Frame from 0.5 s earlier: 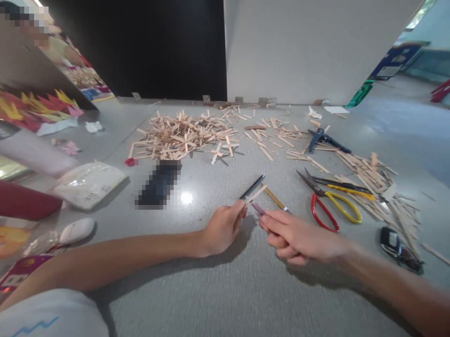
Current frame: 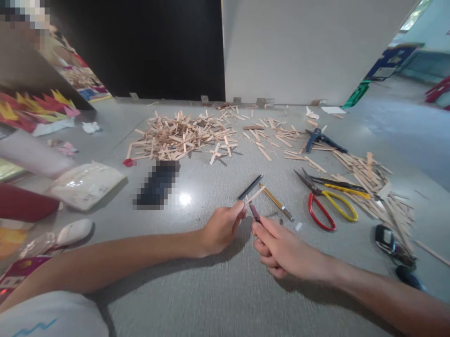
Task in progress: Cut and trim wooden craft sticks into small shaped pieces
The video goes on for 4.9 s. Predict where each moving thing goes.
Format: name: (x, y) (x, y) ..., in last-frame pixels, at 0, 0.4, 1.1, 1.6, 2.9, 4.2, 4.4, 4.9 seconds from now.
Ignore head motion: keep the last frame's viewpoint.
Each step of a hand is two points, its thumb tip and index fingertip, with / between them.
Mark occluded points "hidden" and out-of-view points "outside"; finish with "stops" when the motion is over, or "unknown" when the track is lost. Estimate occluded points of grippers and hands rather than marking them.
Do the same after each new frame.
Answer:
wooden craft stick: (255, 196) (258, 195) (250, 191) (252, 196) (255, 197) (250, 219) (250, 217) (254, 228)
pink utility knife: (257, 218) (268, 218) (266, 207) (260, 216) (264, 213) (276, 215) (311, 177) (287, 195)
left hand: (240, 213)/(238, 221) (241, 211)/(239, 220) (245, 204)/(242, 221) (240, 215)/(242, 222) (250, 212)/(245, 222) (265, 224)/(252, 210) (261, 219)/(254, 202) (254, 207)/(247, 216)
right hand: (247, 225)/(255, 237) (259, 224)/(264, 230) (256, 207)/(257, 222) (249, 221)/(256, 231) (256, 211)/(259, 227) (278, 206)/(295, 220) (297, 176)/(307, 193) (280, 200)/(274, 201)

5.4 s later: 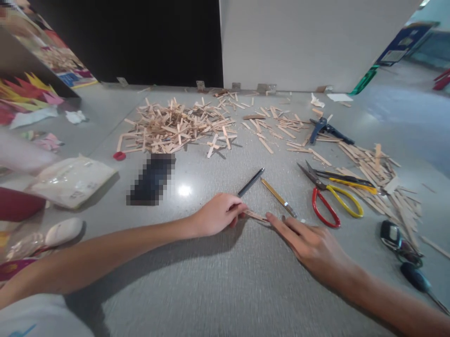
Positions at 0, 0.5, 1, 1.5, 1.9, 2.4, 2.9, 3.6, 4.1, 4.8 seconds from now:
wooden craft stick: (255, 215) (256, 216) (255, 216) (255, 216) (256, 214) (254, 215) (255, 214) (252, 206) (252, 202) (252, 202)
pink utility knife: (288, 225) (288, 225) (288, 225) (289, 226) (289, 224) (284, 224) (275, 218) (263, 214) (261, 210) (260, 210)
left hand: (248, 206)/(239, 223) (249, 207)/(239, 223) (249, 207)/(239, 223) (249, 206)/(238, 222) (245, 211)/(240, 225) (245, 212)/(238, 225) (244, 210)/(238, 225) (244, 210)/(239, 223) (241, 211)/(239, 221) (241, 214)/(242, 219)
right hand: (296, 232)/(266, 217) (298, 232)/(268, 217) (297, 231)/(266, 217) (299, 232)/(268, 217) (299, 230)/(269, 214) (295, 230)/(267, 214) (280, 218)/(274, 222) (276, 212)/(270, 216) (272, 208)/(268, 211) (274, 208)/(268, 212)

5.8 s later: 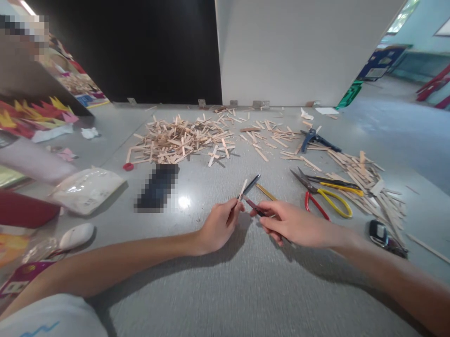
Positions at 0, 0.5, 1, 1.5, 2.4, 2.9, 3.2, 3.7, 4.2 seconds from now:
wooden craft stick: (241, 194) (242, 195) (249, 201) (250, 202) (248, 201) (250, 200) (247, 195) (250, 198) (248, 202)
pink utility knife: (262, 213) (252, 217) (263, 217) (263, 219) (256, 221) (260, 216) (271, 225) (274, 231) (254, 225)
left hand: (241, 205)/(241, 217) (237, 211)/(239, 221) (236, 217)/(240, 224) (239, 217)/(240, 223) (238, 216)/(241, 223) (242, 212)/(241, 222) (240, 205)/(237, 223) (242, 207)/(235, 224) (235, 216)/(237, 225)
right hand: (252, 221)/(252, 224) (248, 222)/(255, 234) (253, 225)/(266, 236) (254, 225)/(264, 237) (250, 225)/(257, 237) (254, 219)/(260, 232) (260, 214)/(252, 219) (262, 222)/(257, 223) (247, 231)/(256, 242)

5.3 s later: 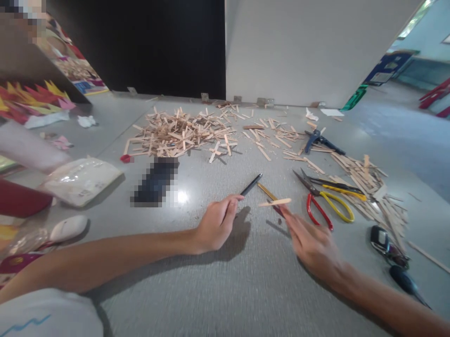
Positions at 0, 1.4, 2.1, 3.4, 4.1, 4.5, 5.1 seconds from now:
wooden craft stick: (275, 202) (268, 206) (270, 202) (252, 198) (264, 187) (262, 205) (263, 208)
pink utility knife: (283, 214) (279, 216) (280, 214) (268, 220) (273, 200) (289, 245) (284, 258)
left hand: (236, 197)/(245, 201) (240, 200)/(247, 206) (243, 204)/(249, 211) (243, 215)/(244, 225) (243, 203)/(245, 209) (250, 213)/(243, 231) (249, 218)/(241, 232)
right hand: (289, 224)/(266, 206) (286, 217)/(268, 207) (294, 216)/(272, 204) (264, 219)/(251, 224) (271, 202)/(267, 210) (262, 214)/(255, 225) (259, 218)/(259, 233)

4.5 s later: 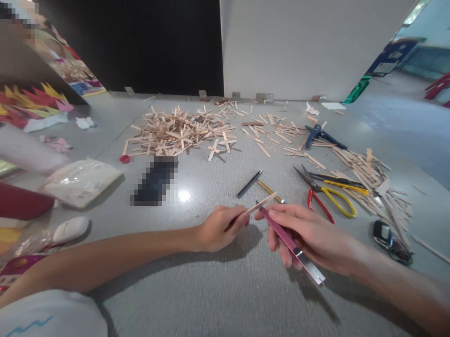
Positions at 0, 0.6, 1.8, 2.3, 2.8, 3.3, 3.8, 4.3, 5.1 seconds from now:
wooden craft stick: (262, 202) (263, 206) (265, 197) (258, 209) (270, 195) (262, 202) (260, 200) (260, 201) (256, 199)
pink utility knife: (289, 242) (284, 255) (273, 205) (274, 204) (275, 202) (267, 209) (264, 208) (265, 217) (260, 220)
left hand: (250, 211)/(243, 229) (249, 216)/(241, 230) (237, 203)/(239, 202) (237, 202)/(239, 201) (237, 203)/(239, 199) (238, 203)/(239, 200) (238, 203)/(239, 200) (251, 214)/(249, 223) (243, 212)/(240, 223)
right hand: (262, 212)/(255, 223) (259, 216)/(259, 231) (267, 206)/(267, 210) (265, 210)/(264, 215) (267, 204)/(265, 210) (266, 208)/(262, 212) (265, 209)/(262, 213) (261, 215)/(260, 233) (254, 220)/(257, 233)

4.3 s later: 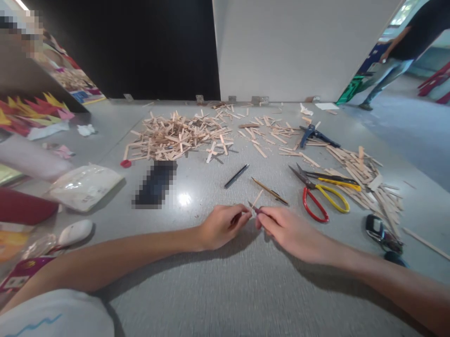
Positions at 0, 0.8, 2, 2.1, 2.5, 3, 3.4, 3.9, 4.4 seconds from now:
wooden craft stick: (256, 199) (253, 197) (258, 203) (256, 202) (256, 201) (254, 199) (250, 218) (239, 211) (247, 207)
pink utility knife: (262, 214) (256, 217) (254, 221) (256, 220) (258, 219) (261, 213) (258, 222) (268, 192) (275, 171)
left hand: (248, 212)/(247, 220) (240, 210)/(238, 221) (234, 226)/(243, 226) (236, 225)/(243, 226) (237, 224)/(242, 227) (256, 218)/(253, 199) (262, 231)/(255, 208) (258, 225)/(242, 205) (256, 224)/(254, 185)
right hand: (257, 212)/(257, 229) (251, 218)/(254, 230) (249, 219)/(252, 230) (248, 222)/(252, 234) (245, 223)/(250, 234) (255, 211)/(266, 228) (253, 222)/(253, 246) (297, 190)/(308, 204) (284, 175)/(274, 173)

